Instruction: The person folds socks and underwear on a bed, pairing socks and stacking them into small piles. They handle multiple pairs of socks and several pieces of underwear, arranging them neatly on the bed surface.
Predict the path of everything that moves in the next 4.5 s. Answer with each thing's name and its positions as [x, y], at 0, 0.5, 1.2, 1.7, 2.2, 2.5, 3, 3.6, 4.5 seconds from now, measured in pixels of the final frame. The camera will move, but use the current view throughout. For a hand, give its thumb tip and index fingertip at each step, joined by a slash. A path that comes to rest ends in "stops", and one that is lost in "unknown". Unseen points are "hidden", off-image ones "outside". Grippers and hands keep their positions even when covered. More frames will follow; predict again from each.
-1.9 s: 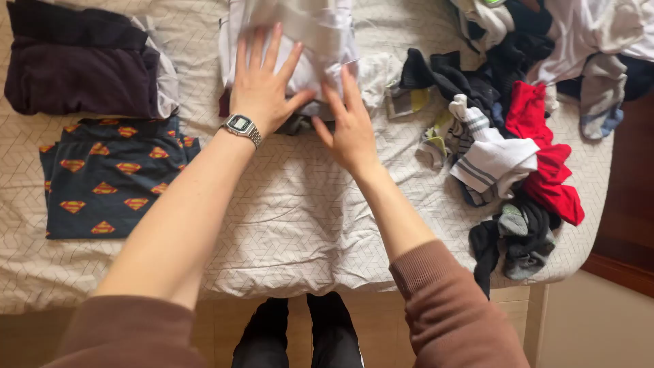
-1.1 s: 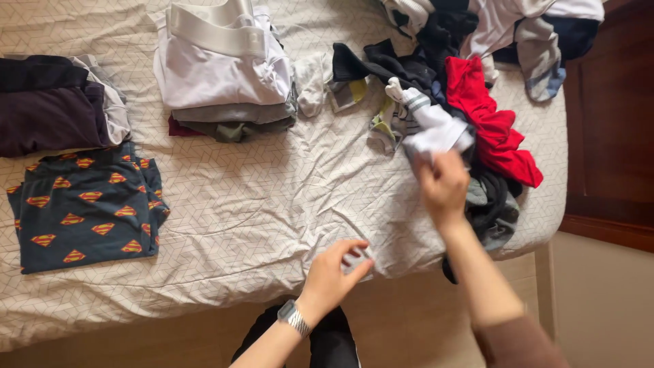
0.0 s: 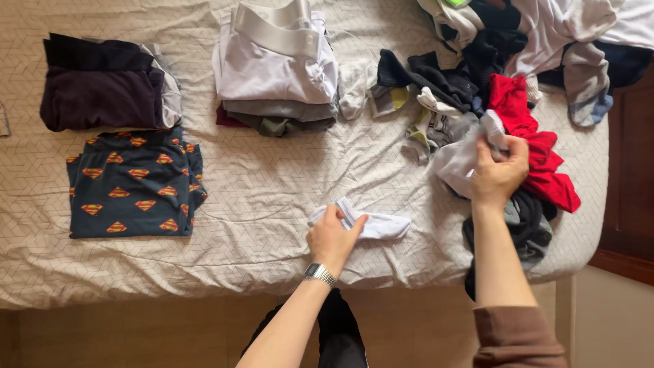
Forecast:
white sock with gray stripes: [370, 223] [357, 232] [304, 292] [285, 280] [241, 235] [228, 206] [224, 210] stops
white sock with gray stripes: [465, 155] [375, 220] [310, 289] [289, 278] [243, 235] [229, 206] [224, 210] stops
gray and lime sock: [418, 140] [418, 140] [418, 140] [418, 140] [418, 140] [418, 140] [397, 140] [336, 199] [304, 226]
gray and lime sock: [389, 100] [389, 100] [389, 100] [389, 100] [389, 100] [389, 100] [389, 100] [387, 98] [342, 226]
left hand: [368, 219]/[343, 219] [345, 258]/[340, 248] [289, 257]/[290, 261] [263, 238]/[269, 240] [236, 198]/[239, 200] [241, 199]/[226, 181] [309, 208]/[301, 181] [336, 200]/[328, 211] [290, 201]/[291, 194]
right hand: [483, 137]/[499, 137] [349, 244]/[340, 239] [317, 270]/[296, 264] [293, 241]/[275, 257] [211, 226]/[237, 207] [274, 194]/[267, 175] [395, 151]/[394, 145] [381, 102]/[385, 108] [335, 236]/[353, 229]

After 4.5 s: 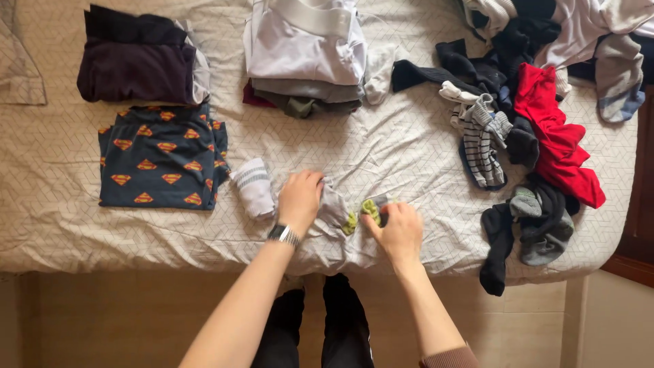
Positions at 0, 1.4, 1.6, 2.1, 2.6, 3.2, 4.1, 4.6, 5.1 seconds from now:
gray and lime sock: [335, 208] [330, 244] [337, 262] [326, 237] [306, 177] [283, 182] stops
gray and lime sock: [373, 210] [336, 240] [336, 262] [326, 238] [306, 177] [283, 182] stops
gray thin-striped sock pair: [483, 141] [483, 141] [483, 141] [483, 141] [483, 141] [504, 141] [346, 236] [328, 242] [334, 257]
left hand: [322, 183]/[323, 176] [320, 231]/[320, 224] [322, 227]/[322, 223] [322, 209]/[323, 200] [316, 172]/[307, 145] [500, 111]/[503, 111] [344, 243]/[339, 246] [313, 229]/[314, 230] [315, 232]/[314, 235]
right hand: [365, 220]/[384, 214] [347, 248]/[347, 254] [356, 254]/[336, 244] [344, 219]/[336, 211] [451, 144]/[481, 131] [510, 142]/[523, 126] [341, 255]/[337, 254] [343, 246]/[333, 254] [350, 236]/[339, 236]

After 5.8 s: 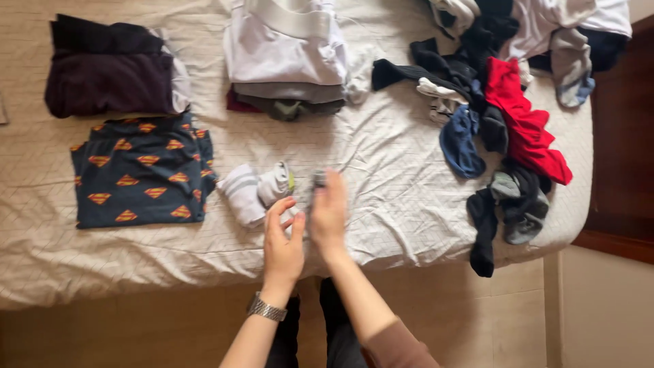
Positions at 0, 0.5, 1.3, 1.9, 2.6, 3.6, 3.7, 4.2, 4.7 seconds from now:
gray thin-striped sock pair: [316, 194] [283, 177] [273, 181] stops
white sock with black stripes: [437, 90] [437, 90] [497, 90] [460, 160] [418, 216] [316, 238] [316, 240] [326, 201] [299, 177]
white sock with black stripes: [441, 109] [441, 109] [471, 105] [400, 189] [362, 201] [316, 237] [316, 240] [326, 201] [299, 177]
left hand: [300, 214]/[293, 202] [313, 197]/[295, 185] [498, 116]/[479, 99] [403, 170]/[387, 147] [373, 178]/[366, 179] [296, 211]/[301, 215] [299, 211]/[305, 217] [318, 205]/[324, 178] [303, 188]/[295, 163]
right hand: [322, 190]/[325, 171] [372, 164]/[373, 152] [471, 113]/[482, 103] [491, 171]/[489, 165] [434, 229]/[437, 221] [331, 211]/[317, 220] [333, 210]/[314, 220] [325, 207]/[316, 198] [328, 204]/[330, 190]

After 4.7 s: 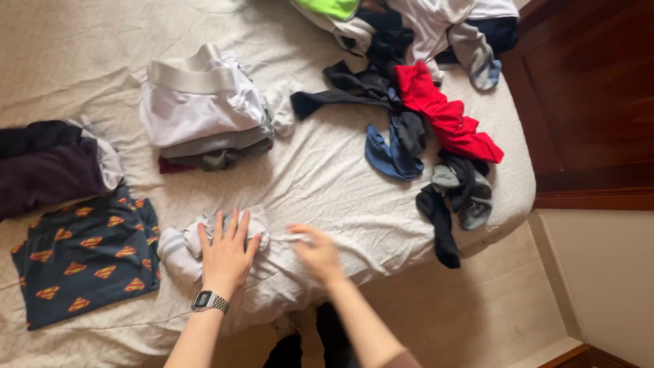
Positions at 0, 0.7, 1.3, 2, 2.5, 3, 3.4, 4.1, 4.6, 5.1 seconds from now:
gray ankle sock: [445, 177] [445, 177] [389, 189] [325, 216] [322, 232] [306, 253] [302, 263] [308, 263] [272, 200] [281, 201]
gray ankle sock: [475, 208] [482, 195] [510, 213] [345, 207] [330, 228] [307, 253] [302, 263] [308, 263] [272, 200] [281, 201]
black sock with white stripes: [463, 174] [463, 174] [463, 174] [463, 174] [463, 174] [463, 174] [463, 174] [463, 174] [463, 174] [469, 193]
left hand: [261, 236]/[249, 214] [439, 221]/[450, 192] [377, 194]/[369, 184] [323, 218]/[321, 193] [318, 253]/[313, 230] [277, 251]/[281, 245] [277, 250]/[272, 242] [303, 241]/[302, 231] [304, 216]/[297, 204] [422, 220]/[420, 200]
right hand: [288, 246]/[286, 232] [470, 209]/[507, 179] [520, 198]/[520, 198] [344, 201]/[356, 192] [328, 236]/[336, 231] [316, 252]/[304, 253] [315, 248]/[310, 242] [292, 271]/[297, 246] [303, 217]/[306, 205] [474, 184]/[483, 179]

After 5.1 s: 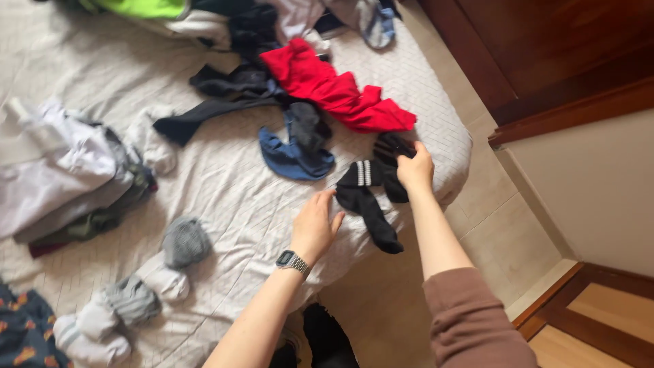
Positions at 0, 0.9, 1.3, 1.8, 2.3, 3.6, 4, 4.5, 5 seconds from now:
black sock with white stripes: [366, 204] [369, 213] [324, 250] [245, 292] [249, 308] [244, 295] [211, 297] [181, 239] [187, 226]
black sock with white stripes: [393, 164] [432, 153] [360, 205] [236, 280] [244, 312] [242, 296] [209, 298] [181, 239] [187, 226]
charcoal sock: [308, 127] [308, 127] [308, 127] [308, 127] [308, 127] [308, 127] [308, 127] [308, 127] [340, 148]
left hand: [342, 214]/[335, 192] [358, 180]/[350, 176] [318, 252]/[318, 240] [241, 328]/[249, 326] [227, 293]/[236, 290] [218, 253]/[227, 247] [203, 253]/[207, 249] [205, 232]/[194, 217] [291, 196]/[274, 173]
right hand: [395, 153]/[404, 143] [374, 147]/[388, 143] [327, 237]/[336, 239] [255, 303]/[264, 327] [261, 298]/[251, 300] [254, 252]/[249, 245] [218, 308]/[219, 259] [249, 195]/[235, 178] [330, 151]/[327, 147]

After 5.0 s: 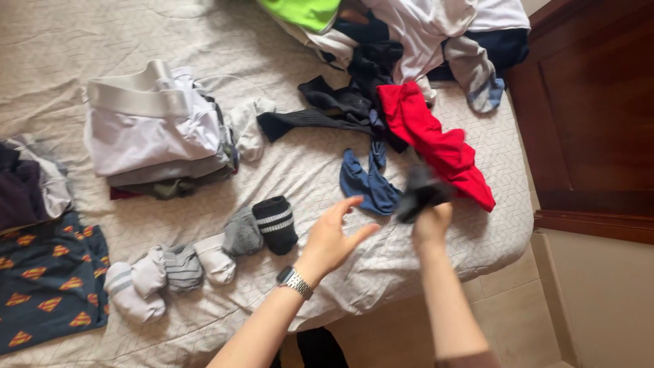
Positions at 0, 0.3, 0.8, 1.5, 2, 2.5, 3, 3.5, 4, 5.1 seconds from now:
charcoal sock: [421, 194] [347, 209] [326, 231] [311, 196] [309, 181] [310, 181] [311, 223] stops
red underwear: [435, 141] [435, 141] [468, 120] [464, 128] [464, 128] [464, 128] [464, 128] [464, 128] [464, 128] [451, 126]
gray and blue sock: hidden hidden [419, 144] [343, 219] [323, 222] [323, 222] [297, 182] [293, 149] [291, 163] [291, 163]
long dark ribbed sock: [309, 121] [309, 121] [309, 121] [309, 121] [338, 136] [407, 130] stops
black dress sock: [332, 98] [332, 98] [332, 98] [332, 98] [341, 116] [353, 141] [338, 142] stops
navy sock: hidden [377, 124] [377, 124] [374, 124] [372, 136] [345, 111] [360, 133] [363, 154] [360, 219] [314, 264]
black ribbed sock: [373, 70] [373, 70] [373, 70] [373, 70] [358, 107] [378, 76] stops
left hand: [377, 229]/[363, 200] [359, 200]/[351, 188] [333, 234]/[320, 212] [345, 209]/[350, 212] [323, 213]/[332, 214] [324, 215]/[331, 220] [298, 171]/[295, 170] [329, 177]/[299, 134] [327, 209]/[333, 204] [314, 244]/[311, 261]
right hand: [411, 194]/[408, 188] [398, 178]/[402, 164] [432, 154]/[430, 144] [368, 145]/[378, 114] [408, 164]/[395, 140] [357, 144]/[369, 106] [383, 156]/[382, 142] [380, 151]/[376, 152] [380, 211]/[379, 207] [438, 155]/[437, 134]

